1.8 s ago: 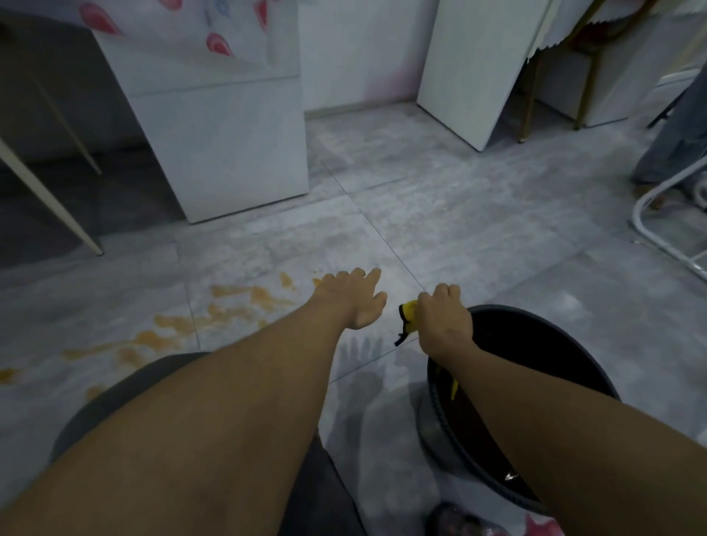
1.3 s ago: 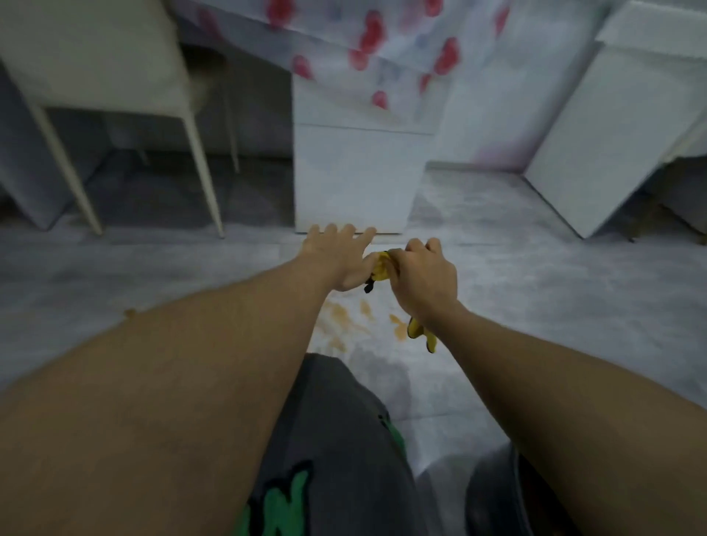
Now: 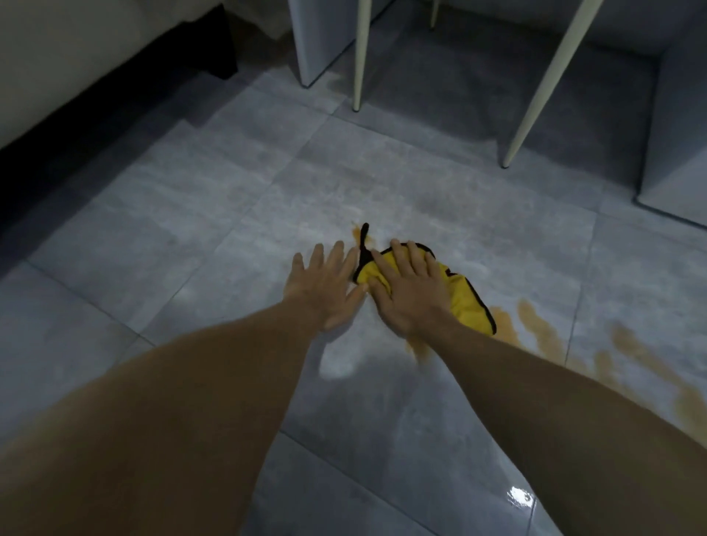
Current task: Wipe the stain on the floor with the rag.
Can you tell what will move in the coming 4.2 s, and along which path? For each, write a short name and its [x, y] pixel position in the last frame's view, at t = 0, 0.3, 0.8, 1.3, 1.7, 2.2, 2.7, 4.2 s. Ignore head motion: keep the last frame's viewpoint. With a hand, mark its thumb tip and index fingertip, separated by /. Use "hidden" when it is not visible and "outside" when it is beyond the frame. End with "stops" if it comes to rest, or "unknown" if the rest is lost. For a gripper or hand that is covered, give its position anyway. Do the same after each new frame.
yellow rag with black trim: [431, 290] [424, 357] [399, 268] [379, 268] [433, 353] [470, 286] [550, 437] [650, 418]
left hand: [365, 284]/[352, 245] [360, 326]/[344, 287] [351, 268]/[329, 237] [334, 265]/[309, 237] [382, 327]/[367, 284] [439, 281]/[424, 249] [480, 400]/[466, 344] [594, 391]/[578, 337]
right hand: [372, 278]/[378, 247] [356, 350]/[358, 316] [351, 253]/[367, 237] [328, 265]/[328, 235] [372, 341]/[377, 305] [412, 288]/[423, 246] [475, 407]/[480, 365] [574, 387]/[578, 346]

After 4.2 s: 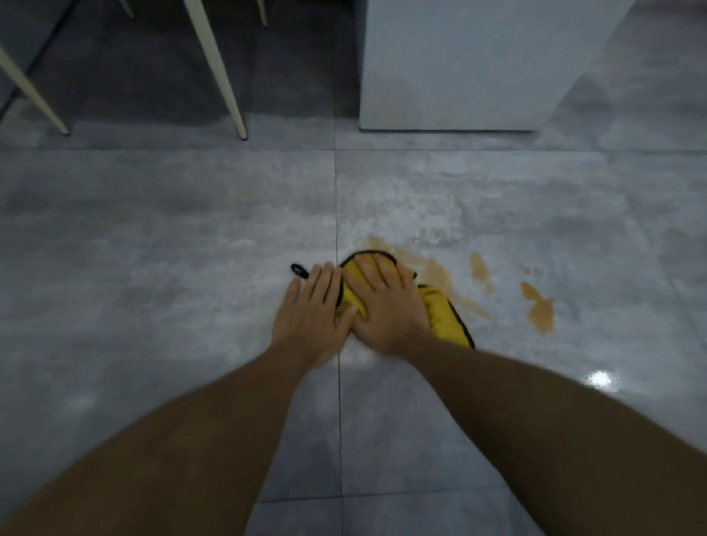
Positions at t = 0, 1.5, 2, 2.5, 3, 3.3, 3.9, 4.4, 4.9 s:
yellow rag with black trim: [403, 301] [510, 269] [595, 341] [527, 364] [315, 345] [207, 372] [255, 286] [421, 270] [557, 309]
left hand: [353, 303]/[334, 264] [473, 279]/[458, 245] [554, 338]/[535, 298] [472, 357]/[462, 329] [243, 356]/[242, 338] [125, 390]/[118, 355] [204, 293]/[188, 269] [387, 266]/[373, 237] [524, 307]/[504, 269]
right hand: [349, 305]/[346, 270] [461, 263]/[470, 231] [536, 319]/[551, 285] [466, 350]/[483, 307] [251, 355]/[260, 308] [132, 389]/[137, 346] [203, 304]/[202, 259] [377, 271]/[384, 233] [505, 293]/[521, 260]

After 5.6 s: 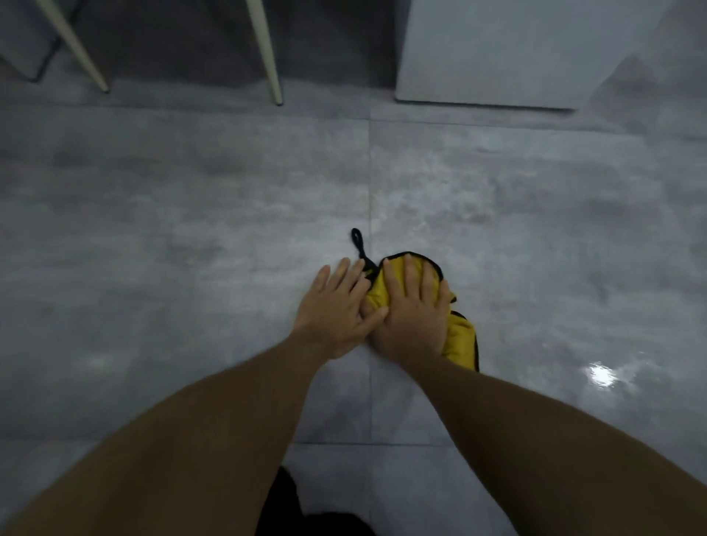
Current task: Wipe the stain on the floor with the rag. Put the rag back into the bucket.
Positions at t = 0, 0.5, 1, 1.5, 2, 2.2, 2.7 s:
yellow rag with black trim: [424, 312] [298, 308] [345, 319] outside outside outside outside
left hand: [384, 307]/[368, 274] [246, 315]/[235, 287] [321, 291]/[309, 240] outside unknown
right hand: [369, 300]/[389, 263] [236, 307]/[247, 271] [324, 255]/[325, 239] outside outside outside outside

